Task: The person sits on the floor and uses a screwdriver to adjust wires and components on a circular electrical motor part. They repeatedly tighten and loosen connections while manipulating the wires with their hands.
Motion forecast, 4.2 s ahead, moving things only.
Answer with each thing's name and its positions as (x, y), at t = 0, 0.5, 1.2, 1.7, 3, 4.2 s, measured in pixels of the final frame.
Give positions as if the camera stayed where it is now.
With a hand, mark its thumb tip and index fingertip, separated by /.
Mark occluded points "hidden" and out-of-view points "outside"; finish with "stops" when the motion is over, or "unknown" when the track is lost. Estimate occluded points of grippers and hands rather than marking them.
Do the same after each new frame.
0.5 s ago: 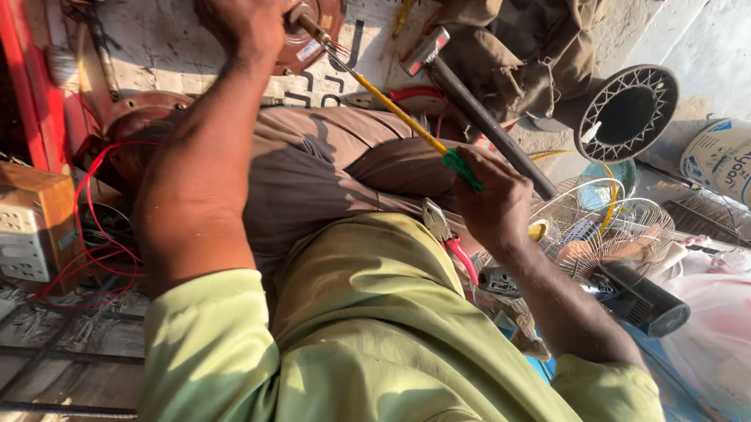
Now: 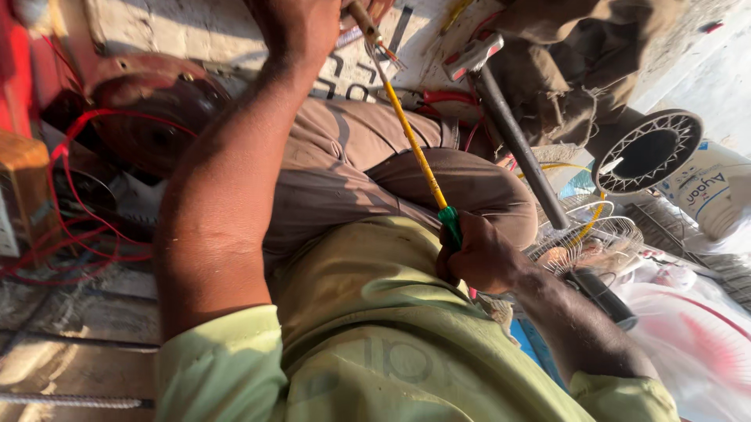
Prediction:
long yellow screwdriver with green handle: (419, 155) (511, 86) (499, 47) (428, 24) (463, 79) (455, 105)
right hand: (451, 264)/(450, 246) (482, 232)/(473, 197) (506, 145)/(530, 114) outside (499, 159)/(503, 129) (499, 164)/(507, 145)

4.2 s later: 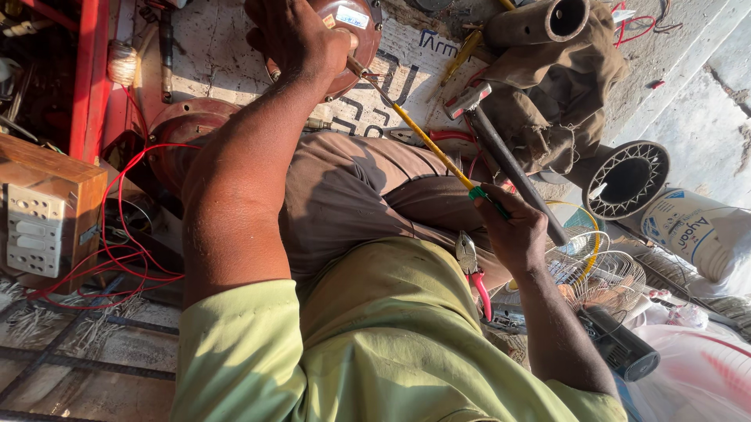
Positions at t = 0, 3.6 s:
right hand: (482, 202)/(487, 187) (472, 218)/(480, 181)

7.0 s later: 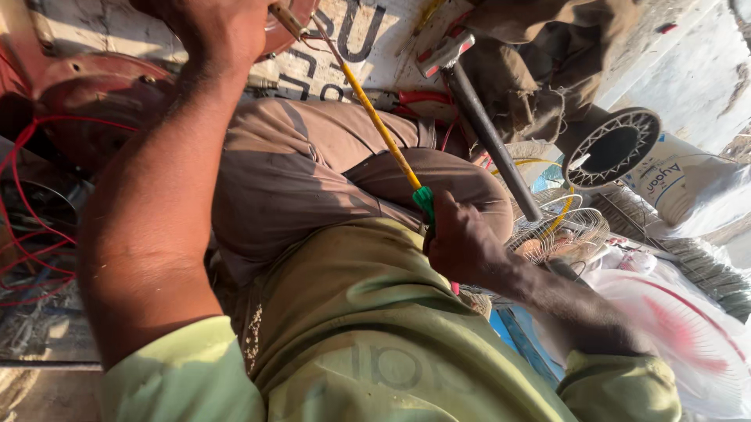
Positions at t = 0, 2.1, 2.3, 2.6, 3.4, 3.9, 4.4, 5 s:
round brown fan motor with shaft and wires: hidden hidden hidden hidden (270, 19) (268, 43) stops
long yellow screwdriver with green handle: (385, 135) (416, 128) (390, 135) (373, 126) (420, 139) (312, 106) (330, 108) (330, 108)
right hand: (436, 228)/(440, 201) (469, 198)/(472, 185) (438, 239)/(436, 229) (433, 252)/(425, 230) (469, 199)/(476, 164) (369, 63)/(366, 41) (345, 32)/(348, 22) outside/(344, 7)

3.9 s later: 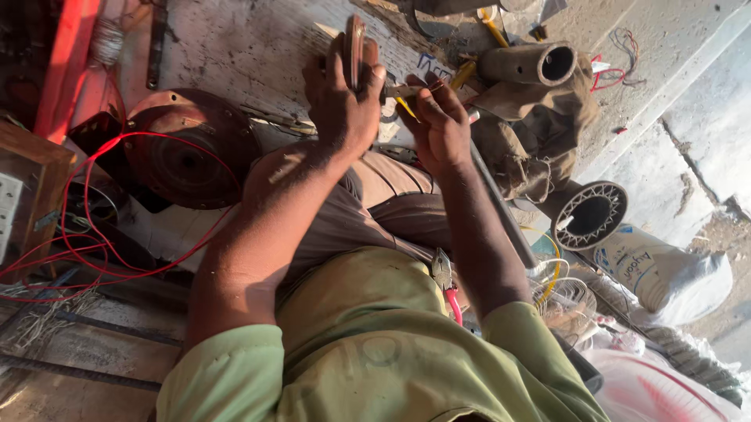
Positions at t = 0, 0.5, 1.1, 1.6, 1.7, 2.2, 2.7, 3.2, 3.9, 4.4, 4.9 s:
round brown fan motor with shaft and wires: (356, 68) (352, 72) (350, 70) (326, 44) (324, 52) (319, 43) (325, 45) (328, 56) (327, 54) stops
long yellow screwdriver with green handle: (408, 110) (425, 113) stops
small yellow tester screwdriver: (461, 75) (461, 75) (461, 75) (461, 75) (461, 75) (459, 78) (427, 73) (359, 109) (348, 101) (356, 86) (353, 119)
left hand: (380, 70)/(336, 30) (378, 80)/(328, 46) (379, 87)/(322, 42) (308, 54)/(294, 43) (295, 53)/(281, 47) (299, 55)/(266, 29) (330, 52)/(324, 53) (326, 58)/(317, 56) (328, 60)/(321, 58) (339, 63)/(334, 53) (349, 22)/(359, 49)
right hand: (432, 97)/(430, 81) (412, 73)/(414, 67) (405, 39)/(414, 55) (341, 43)/(366, 44) (322, 59)/(341, 55) (456, 67)/(476, 70) (440, 85)/(450, 83) (381, 122)/(388, 133) (348, 115)/(353, 99) (352, 94)/(357, 80) (357, 97)/(353, 84)

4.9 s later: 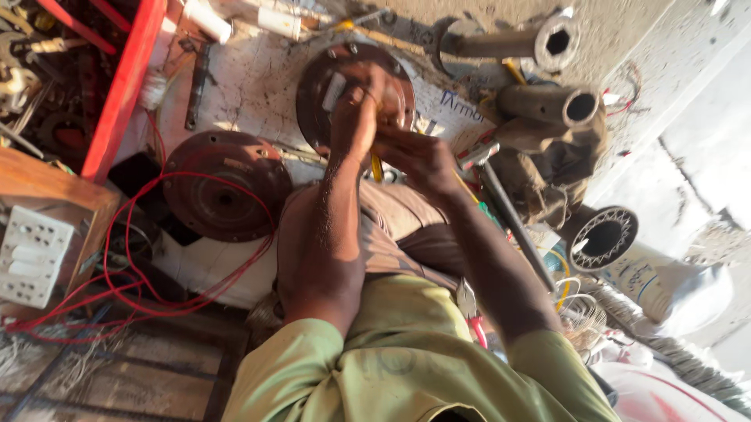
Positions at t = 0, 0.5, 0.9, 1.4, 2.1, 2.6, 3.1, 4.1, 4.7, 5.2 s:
round brown fan motor with shaft and wires: (356, 102) (371, 102) (348, 66) (348, 73) (357, 87) (356, 85) (371, 102) (366, 27) (352, 135) (357, 151)
small yellow tester screwdriver: (375, 159) (364, 131) (345, 73) (362, 117) (374, 119) (424, 162) hidden hidden hidden hidden
left hand: (380, 81)/(386, 101) (394, 87)/(375, 95) (358, 51)/(335, 67) (376, 76)/(356, 90) (360, 71)/(374, 72) (334, 86)/(303, 70) (353, 99)/(314, 73) (332, 82)/(302, 63) (331, 110)/(298, 109) (345, 161)/(326, 150)
right hand: (388, 148)/(383, 135) (417, 34)/(413, 62) (405, 103)/(392, 112) (439, 159)/(447, 147) (400, 112)/(404, 105) (429, 177)/(433, 167) (403, 106)/(407, 104) (408, 79)/(417, 45) (394, 125)/(396, 146) (380, 106)/(382, 102)

